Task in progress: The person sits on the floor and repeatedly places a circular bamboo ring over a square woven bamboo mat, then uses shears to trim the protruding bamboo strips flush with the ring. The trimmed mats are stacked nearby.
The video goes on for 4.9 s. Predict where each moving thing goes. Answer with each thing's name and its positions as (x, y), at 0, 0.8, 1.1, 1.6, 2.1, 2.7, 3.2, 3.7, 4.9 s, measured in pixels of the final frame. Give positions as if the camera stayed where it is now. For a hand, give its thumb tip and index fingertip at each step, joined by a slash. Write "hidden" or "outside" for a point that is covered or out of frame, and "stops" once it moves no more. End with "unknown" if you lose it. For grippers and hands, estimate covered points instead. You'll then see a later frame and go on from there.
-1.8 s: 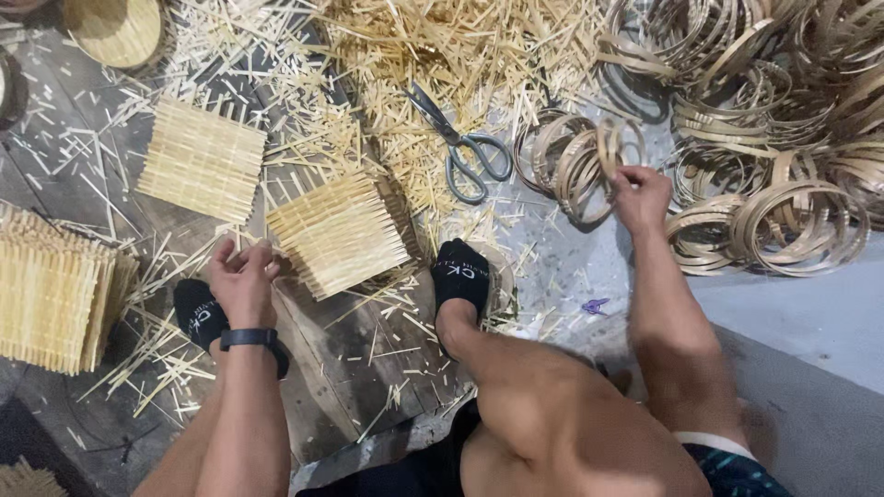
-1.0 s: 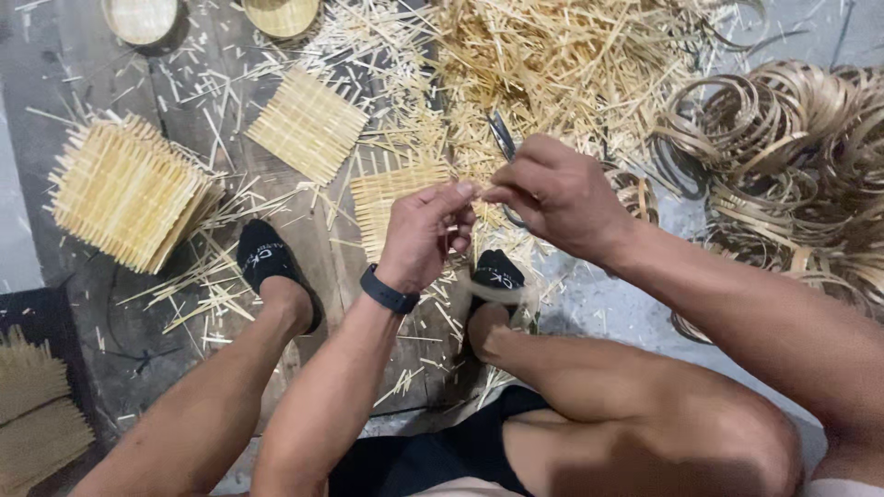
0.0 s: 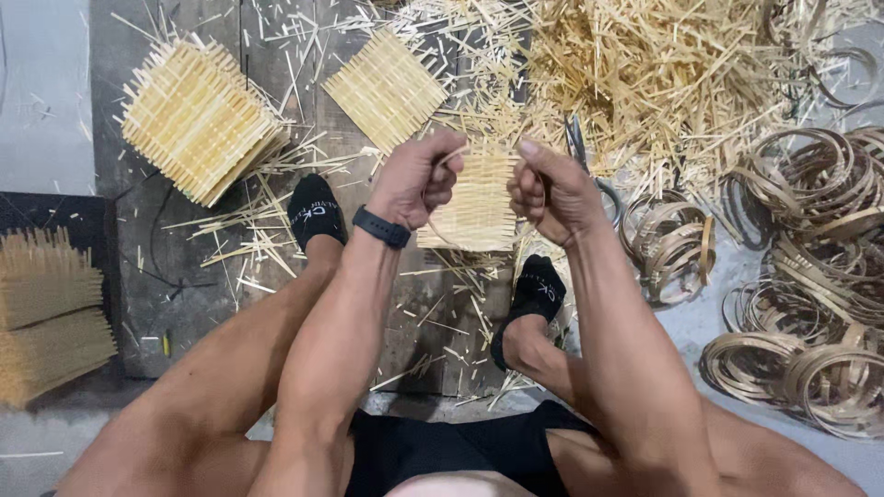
bamboo ring: (481, 197) (470, 214) (467, 214) (464, 211) (455, 212) (463, 190) (470, 192) (466, 187) (476, 190)
woven bamboo mat: (472, 202) (472, 202) (472, 202) (472, 202) (472, 202) (472, 202) (472, 202) (467, 181) (480, 181)
metal shears: (580, 159) (580, 159) (580, 159) (580, 159) (580, 159) (580, 159) (580, 159) (580, 159) (574, 192)
left hand: (455, 139)/(451, 155) (432, 208)/(427, 201) (428, 203)/(424, 192) (428, 196)/(423, 184) (424, 190)/(419, 184) (463, 145)/(464, 145) (471, 141)/(462, 150) (435, 144)/(427, 150) (486, 210)/(474, 166)
right hand: (529, 144)/(534, 183) (509, 205)/(514, 201) (503, 207)/(509, 199) (501, 205)/(504, 197) (491, 194)/(495, 192) (452, 218)/(449, 230) (491, 166)/(496, 178) (564, 112)/(552, 131) (561, 229)/(569, 221)

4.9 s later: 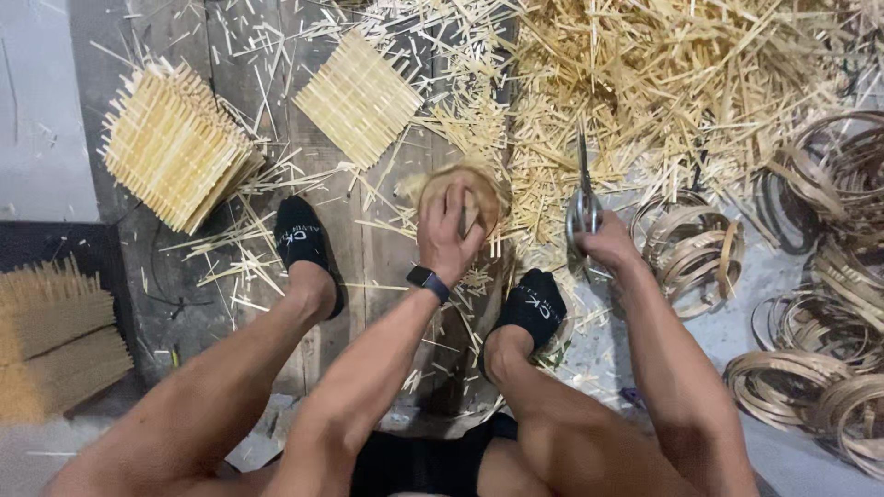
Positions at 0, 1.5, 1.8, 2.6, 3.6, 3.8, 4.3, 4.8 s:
woven bamboo mat: (460, 202) (464, 213) (467, 213) (468, 215) stops
metal shears: (584, 196) (540, 224) (550, 225) (547, 215) (533, 216) (542, 219) (537, 212) (591, 195)
round wooden mold with handle: (463, 203) (464, 213) (467, 210) (469, 215) (468, 213) (469, 218) stops
left hand: (476, 226)/(458, 181) (485, 238)/(482, 201) (476, 246)/(485, 210) (455, 239)/(472, 192) (480, 253)/(491, 198) (479, 245)/(463, 192) (471, 248)/(481, 208) (480, 246)/(462, 198)
right hand: (569, 239)/(579, 228) (548, 250)/(581, 235) (561, 241)/(582, 231) (556, 242)/(591, 234) (544, 242)/(574, 217) (560, 236)/(579, 223) (554, 238)/(582, 219) (582, 223)/(625, 205)

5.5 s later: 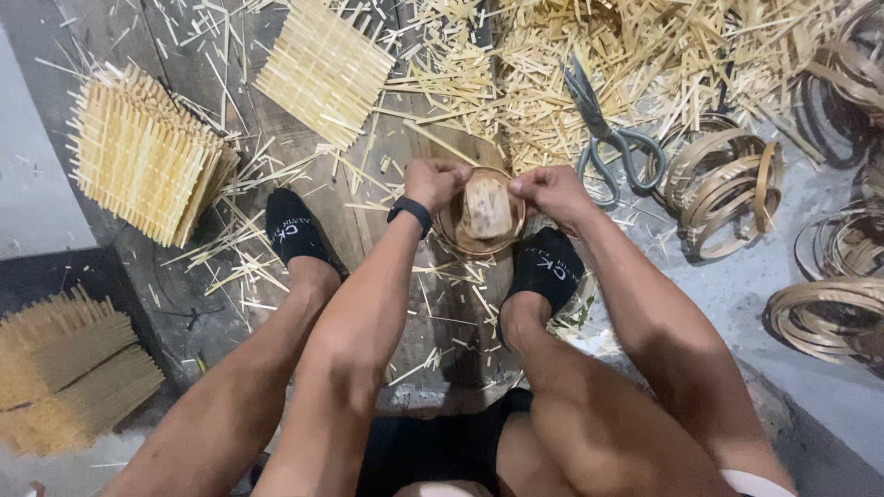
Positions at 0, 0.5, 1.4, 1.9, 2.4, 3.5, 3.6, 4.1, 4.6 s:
bamboo ring: (479, 213) (477, 208) (485, 199) (478, 181) (346, 21) hidden hidden hidden hidden
woven bamboo mat: (479, 213) (477, 208) (485, 199) (478, 181) (346, 21) hidden hidden hidden hidden
round wooden mold with handle: (483, 210) (478, 205) (501, 218) (509, 201) (537, 203) (460, 182) (460, 182) hidden hidden
woven bamboo mat: (323, 70) (323, 70) (323, 70) (323, 70) (323, 70) (329, 56) (333, 62) (449, 179) (458, 180)
left hand: (466, 167)/(461, 167) (451, 212)/(455, 211) (468, 219)/(457, 201) (456, 152)/(460, 152) (286, 27)/(328, 33) (349, 101)/(284, 116) (341, 95)/(295, 107) (444, 229)/(452, 220) (417, 188)/(405, 181)
right hand: (512, 183)/(509, 190) (510, 206)/(514, 215) (501, 220)/(501, 211) (501, 213)/(504, 198) (551, 207)/(535, 205) (483, 190)/(482, 178) (483, 192)/(481, 182) (509, 174)/(509, 171) (508, 179)/(512, 173)

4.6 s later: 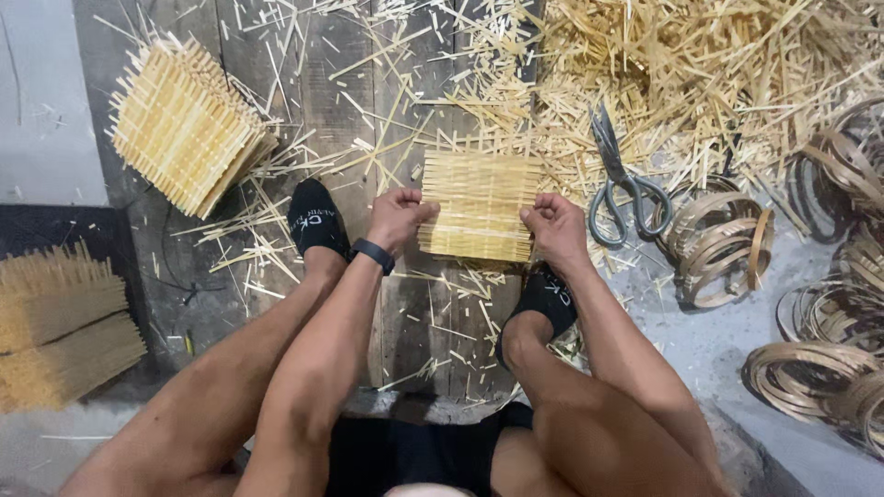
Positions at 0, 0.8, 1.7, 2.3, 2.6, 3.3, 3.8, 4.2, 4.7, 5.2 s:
bamboo ring: (743, 248) (765, 268) (497, 362) (435, 216) (451, 261) (454, 217) (461, 212) (477, 206) stops
left hand: (436, 206)/(424, 198) (382, 176)/(356, 160) (461, 153)/(504, 230) (389, 123)/(425, 135) (439, 151)/(434, 172) (417, 146)/(422, 168) (427, 163)/(434, 163) (439, 189)/(436, 175) (439, 195)/(432, 185) (437, 194)/(434, 183)
right hand: (523, 212)/(528, 207) (765, 276)/(763, 274) (494, 246)/(507, 231) (544, 139)/(525, 146) (534, 167)/(534, 203) (522, 203)/(521, 190) (533, 188)/(537, 173) (523, 197)/(531, 190) stops

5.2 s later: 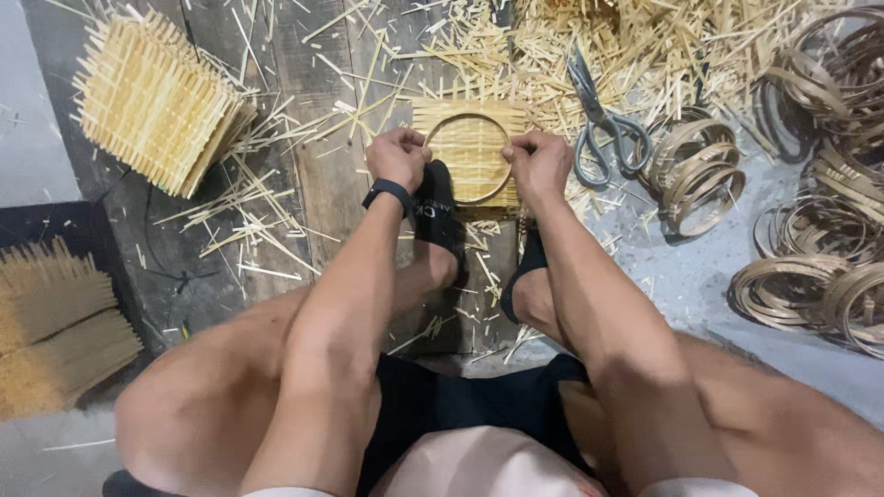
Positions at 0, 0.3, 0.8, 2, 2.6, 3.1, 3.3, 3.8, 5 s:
metal shears: (599, 120) (599, 120) (599, 120) (599, 120) (599, 120) (599, 120) (620, 121) (606, 125) (555, 126)
woven bamboo mat: (468, 152) (468, 152) (468, 152) (468, 152) (468, 152) (476, 147) (472, 154) (479, 127) (478, 140)
bamboo ring: (467, 157) (467, 153) (469, 161) (470, 165) (472, 169) (469, 147) (464, 148) (474, 140) (475, 149)
left hand: (423, 151)/(420, 140) (424, 149)/(421, 139) (428, 154)/(420, 146) (474, 114)/(468, 119) (473, 108)/(469, 121) (451, 177)/(462, 169) (443, 189)/(446, 170) (496, 166)/(491, 125) (483, 173)/(471, 125)
right hand: (508, 148)/(515, 142) (508, 145)/(515, 140) (508, 149)/(516, 145) (460, 204)/(460, 217) (502, 155)/(504, 162) (703, 127)/(734, 120) (606, 170)/(619, 149) (578, 193)/(597, 181) (558, 169)/(588, 147)

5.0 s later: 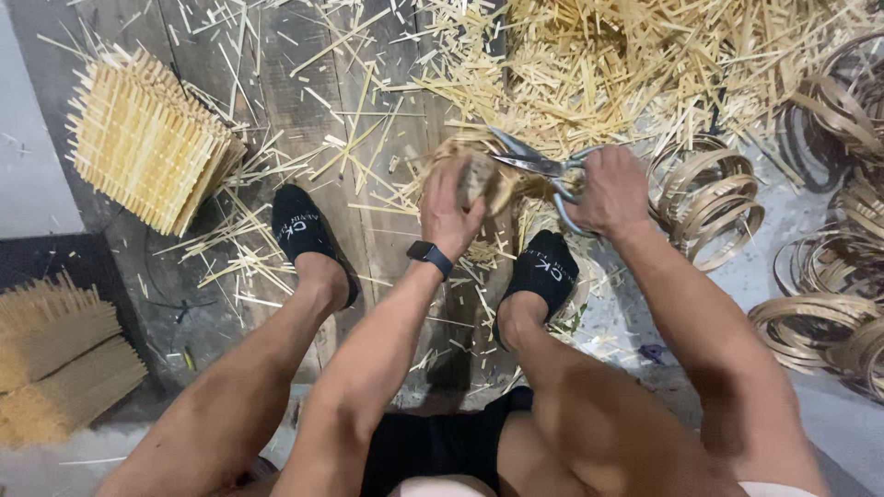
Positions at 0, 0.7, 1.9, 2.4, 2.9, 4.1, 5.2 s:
metal shears: (550, 171) (554, 174) (546, 169) (544, 169) (562, 163) (599, 150) (599, 150)
round wooden mold with handle: (474, 179) (474, 182) (469, 181) (470, 179) (472, 182) (488, 224) (486, 202)
woven bamboo mat: (470, 182) (472, 185) (467, 181) (468, 180) (471, 183) (486, 224) (478, 198)
bamboo ring: (471, 181) (472, 184) (468, 178) (469, 178) (471, 182) (486, 221) (478, 195)
left hand: (481, 203)/(467, 157) (476, 213)/(487, 170) (482, 213)/(474, 165) (472, 214)/(481, 158) (460, 214)/(491, 171) (473, 191)/(462, 188) (448, 214)/(451, 201)
right hand: (562, 196)/(594, 173) (566, 193)/(597, 177) (574, 186)/(591, 174) (559, 194)/(590, 175) (571, 189)/(600, 176) (513, 198)/(519, 200) (522, 208)/(521, 209)

